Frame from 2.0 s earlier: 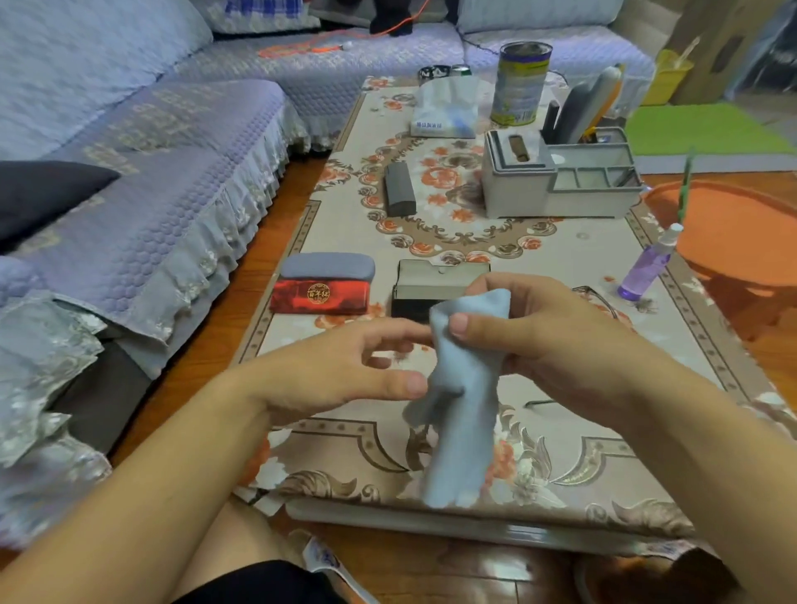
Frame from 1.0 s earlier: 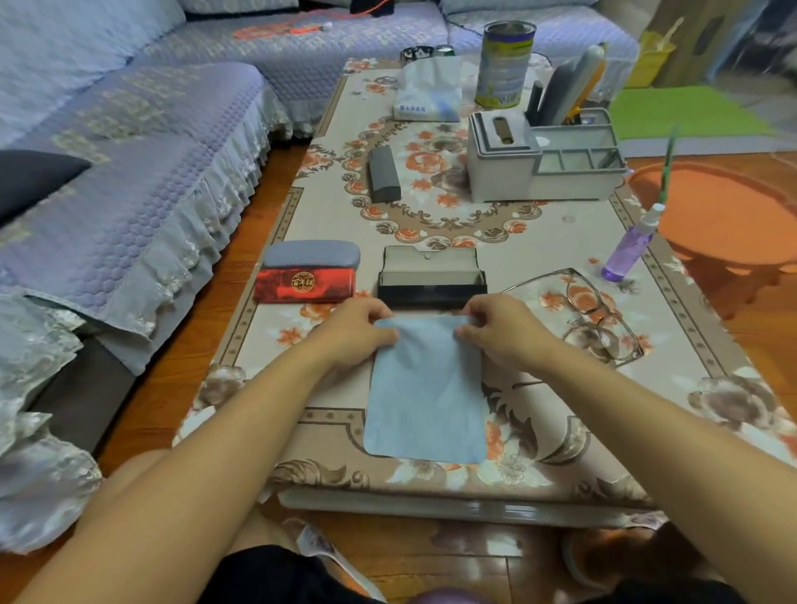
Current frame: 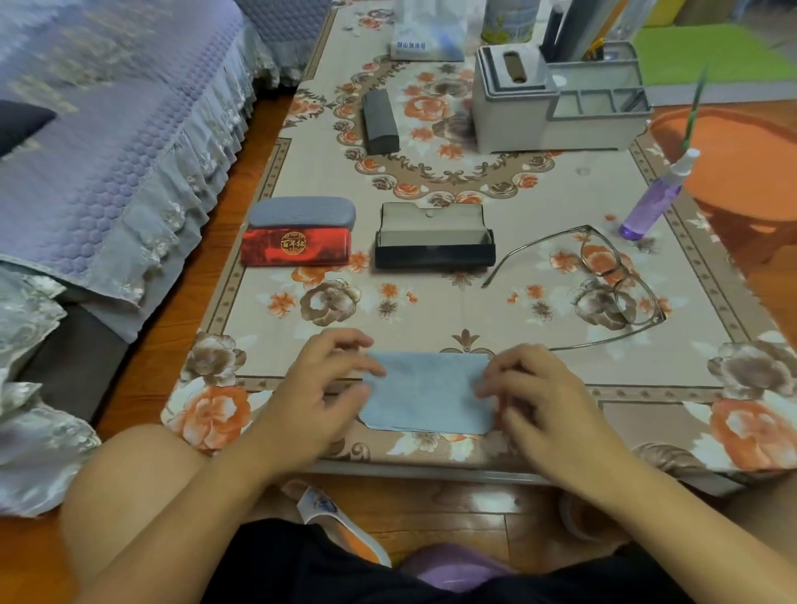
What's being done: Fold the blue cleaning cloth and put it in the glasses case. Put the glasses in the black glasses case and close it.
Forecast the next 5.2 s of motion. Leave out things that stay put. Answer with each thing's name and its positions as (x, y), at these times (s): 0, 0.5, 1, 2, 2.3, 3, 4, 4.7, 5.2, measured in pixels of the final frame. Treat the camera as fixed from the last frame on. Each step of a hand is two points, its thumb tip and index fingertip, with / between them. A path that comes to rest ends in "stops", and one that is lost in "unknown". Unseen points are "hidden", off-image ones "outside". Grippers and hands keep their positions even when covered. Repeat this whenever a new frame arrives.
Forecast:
blue cleaning cloth: (427, 391) (430, 379) (432, 394) (430, 251) (430, 251) hidden hidden hidden (437, 300)
black glasses case: (435, 238) (435, 238) (435, 238) (435, 238) (435, 238) (435, 238) (435, 238) (435, 238) (475, 259)
dark metal-framed glasses: (610, 284) (610, 284) (610, 284) (610, 284) (610, 284) (637, 275) (544, 366) (532, 378) (610, 209)
left hand: (372, 381)/(386, 372) (389, 350)/(390, 347) (382, 372)/(386, 360) (388, 241)/(404, 247) (382, 248)/(393, 271) (424, 316)/(447, 304) (433, 356)/(470, 332) (482, 342)/(499, 338) (441, 289)/(462, 287)
right hand: (509, 404)/(476, 393) (477, 348)/(471, 349) (493, 389)/(477, 384) (488, 244)/(463, 254) (497, 237)/(473, 257) (627, 289)/(622, 286) (636, 312)/(590, 291) (525, 365)/(508, 368) (627, 227)/(618, 223)

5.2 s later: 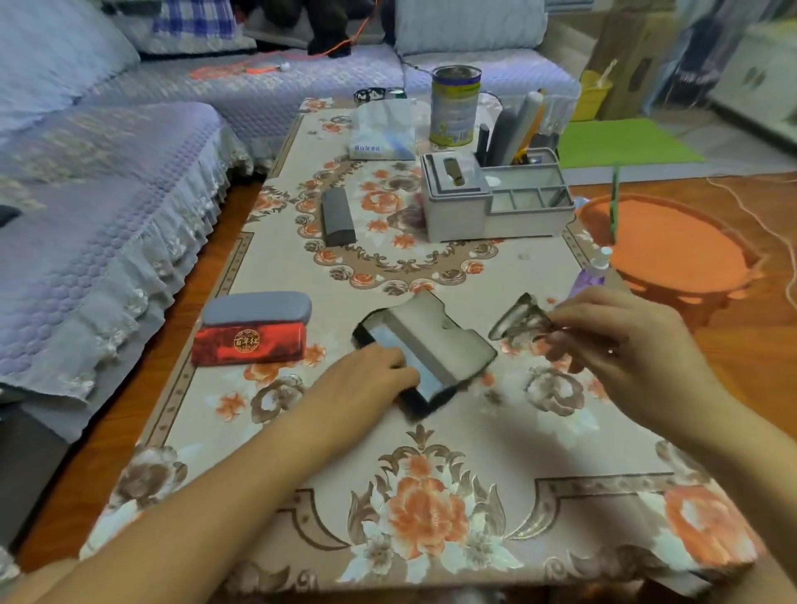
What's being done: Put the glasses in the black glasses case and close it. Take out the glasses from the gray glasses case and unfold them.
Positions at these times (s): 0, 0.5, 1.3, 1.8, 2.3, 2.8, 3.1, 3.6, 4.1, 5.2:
black glasses case: (423, 351) (418, 417) (416, 418) (420, 413) (399, 390) (379, 347) (289, 253) (265, 281) stops
dark metal-framed glasses: (523, 324) (399, 418) (384, 404) (391, 407) hidden hidden hidden hidden hidden hidden
gray glasses case: (337, 215) (337, 215) (337, 215) (337, 215) (337, 215) (337, 215) (337, 215) (337, 215) (326, 205) (434, 435)
left hand: (390, 385)/(412, 381) (345, 478)/(386, 454) (410, 462)/(405, 404) (409, 451)/(404, 390) (330, 430)/(320, 382) (186, 375)/(160, 337) (185, 374)/(158, 342) (196, 371)/(167, 337) (200, 366)/(169, 331) (404, 463)/(383, 368)
right hand: (545, 334)/(537, 330) (437, 414)/(419, 412) (474, 409)/(427, 396) (471, 429)/(469, 399) (405, 472)/(400, 455) (400, 387)/(398, 317) (323, 273)/(302, 246) (317, 294)/(275, 265) (322, 233)/(344, 208) (458, 456)/(446, 397)

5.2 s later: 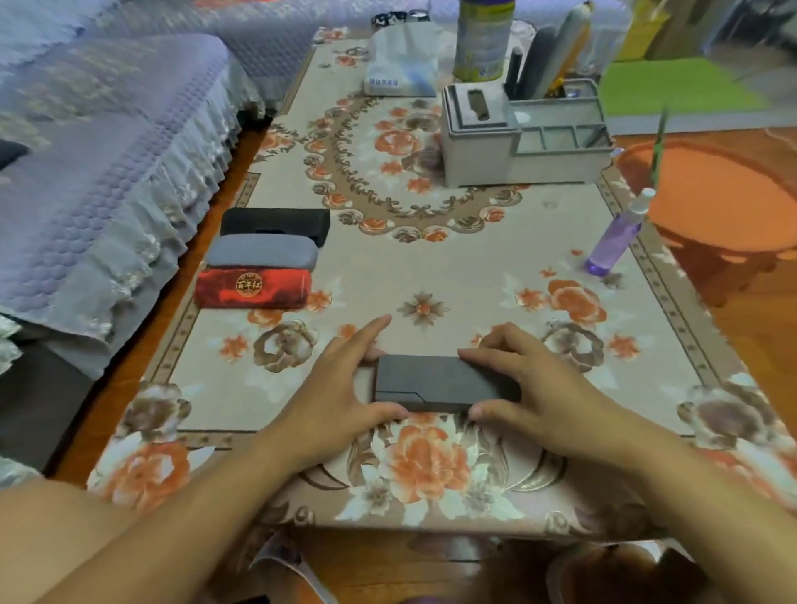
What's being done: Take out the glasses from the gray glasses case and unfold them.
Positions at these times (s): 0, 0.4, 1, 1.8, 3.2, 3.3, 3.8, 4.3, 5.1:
gray glasses case: (442, 382) (454, 369) (456, 369) (451, 374) stops
clear-framed glasses: hidden (450, 370) (450, 368) (445, 371) (443, 380) (437, 380) (439, 343) (413, 302) (264, 343)
left hand: (409, 409)/(392, 312) (410, 401)/(393, 314) (409, 367)/(398, 307) (378, 366)/(402, 367) (410, 365)/(426, 352) (406, 364)/(426, 349) (385, 345)/(401, 344) (366, 359)/(382, 327) (227, 319)/(250, 310)
right hand: (465, 405)/(457, 346) (495, 305)/(500, 291) (510, 377)/(509, 376) (501, 351)/(493, 358) (490, 371)/(496, 370) (470, 391)/(474, 383) (487, 329)/(490, 333) (442, 204)/(442, 208) (324, 292)/(310, 286)

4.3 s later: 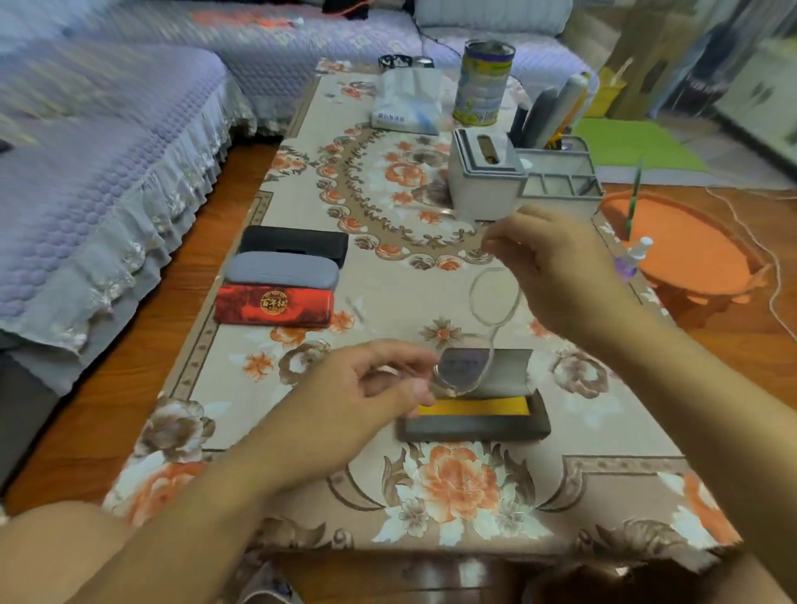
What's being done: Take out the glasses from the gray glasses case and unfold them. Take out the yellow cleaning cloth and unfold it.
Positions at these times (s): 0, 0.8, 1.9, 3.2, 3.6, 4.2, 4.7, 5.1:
gray glasses case: (478, 399) (478, 399) (458, 337) (422, 298) stops
clear-framed glasses: (481, 331) (310, 366) (287, 357) stops
yellow cleaning cloth: (473, 406) (473, 406) (516, 325) (468, 356) (460, 391) (439, 413) (464, 414) (468, 254)
left hand: (425, 382)/(439, 352) (265, 339)/(289, 331) (420, 364)/(420, 352) (503, 370)/(466, 339) (459, 361)/(462, 357) (439, 345)/(438, 357) (429, 344)/(437, 354) (377, 232)/(387, 230)
right hand: (488, 241)/(484, 244) (364, 315)/(349, 309) (558, 302)/(557, 310) (485, 344)/(516, 352) (498, 349)/(532, 357) (434, 395)/(440, 378) (498, 355)/(493, 376) (559, 258)/(552, 259)

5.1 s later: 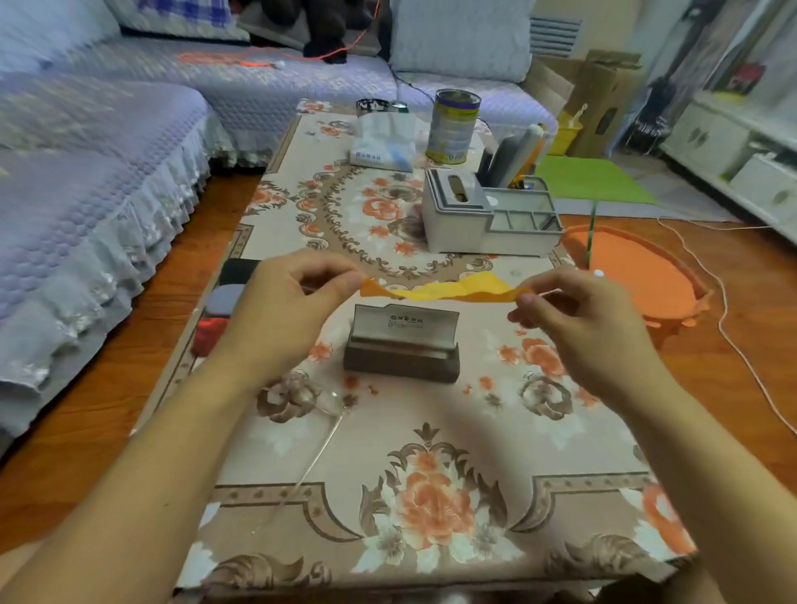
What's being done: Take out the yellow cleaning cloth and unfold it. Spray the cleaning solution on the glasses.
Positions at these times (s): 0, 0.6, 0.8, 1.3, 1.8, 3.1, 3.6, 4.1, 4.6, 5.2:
clear-framed glasses: (274, 389) (274, 389) (276, 391) (410, 433) (477, 412) (400, 343) (411, 355) (437, 362) (435, 368) (438, 372)
yellow cleaning cloth: (442, 289) (421, 363) stops
purple spray bottle: (596, 275) (596, 275) (596, 275) (596, 275) (596, 275) (464, 440) (509, 469) (489, 489) (462, 495) (514, 476)
left hand: (359, 270)/(368, 269) (198, 383)/(213, 365) (180, 419)/(227, 389) (348, 430)/(358, 414) (401, 398)/(410, 391) (359, 372)/(360, 359) (349, 376)/(359, 363) (367, 399)/(374, 396) stops
right hand: (522, 293)/(516, 294) (341, 456)/(356, 435) (345, 411)/(345, 402) (473, 396)/(464, 411) (523, 387)/(515, 386) (442, 429)/(440, 415) (539, 391)/(465, 424) (486, 405)/(451, 479) (460, 405)/(449, 488) (525, 397)/(489, 472)

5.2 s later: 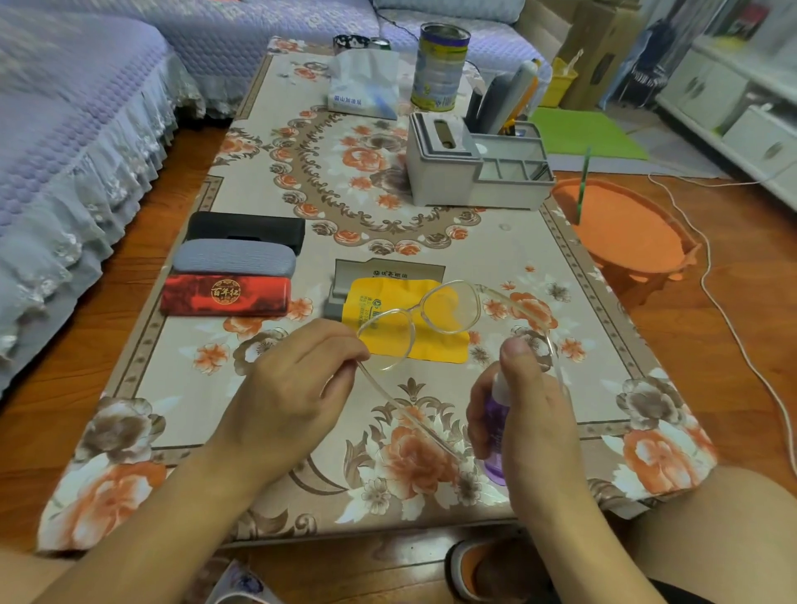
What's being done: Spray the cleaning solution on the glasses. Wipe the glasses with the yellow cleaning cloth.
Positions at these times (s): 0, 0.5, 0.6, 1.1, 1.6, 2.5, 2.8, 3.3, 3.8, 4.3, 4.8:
clear-framed glasses: (418, 320) (400, 303) (388, 306) (384, 321) (382, 323) (389, 341) (387, 351) (408, 376) (383, 400) (381, 452) (424, 472)
yellow cleaning cloth: (403, 319) (403, 319) (403, 319) (403, 319) (403, 319) (403, 319) (403, 319) (403, 319) (403, 319) (395, 311) (461, 385)
purple spray bottle: (498, 423) (471, 442) (453, 452) (413, 462) (497, 436) (565, 251) stops
left hand: (343, 352)/(357, 349) (334, 337)/(336, 322) (323, 339)/(325, 321) (318, 353)/(331, 342) (316, 356)/(330, 346) (317, 338)/(325, 323) (313, 329)/(330, 314) (339, 354)/(348, 349) (311, 389)/(319, 378) (330, 419)/(339, 418) (366, 414)/(370, 411)
right hand: (511, 344)/(473, 423) (478, 367)/(450, 450) (455, 380)/(433, 466) (407, 385)/(405, 481) (509, 356)/(471, 431) (546, 255)/(565, 237) (517, 299)/(511, 282) (484, 359)/(472, 366) (481, 369)/(470, 365) (449, 296)/(450, 309) (435, 312)/(448, 342)

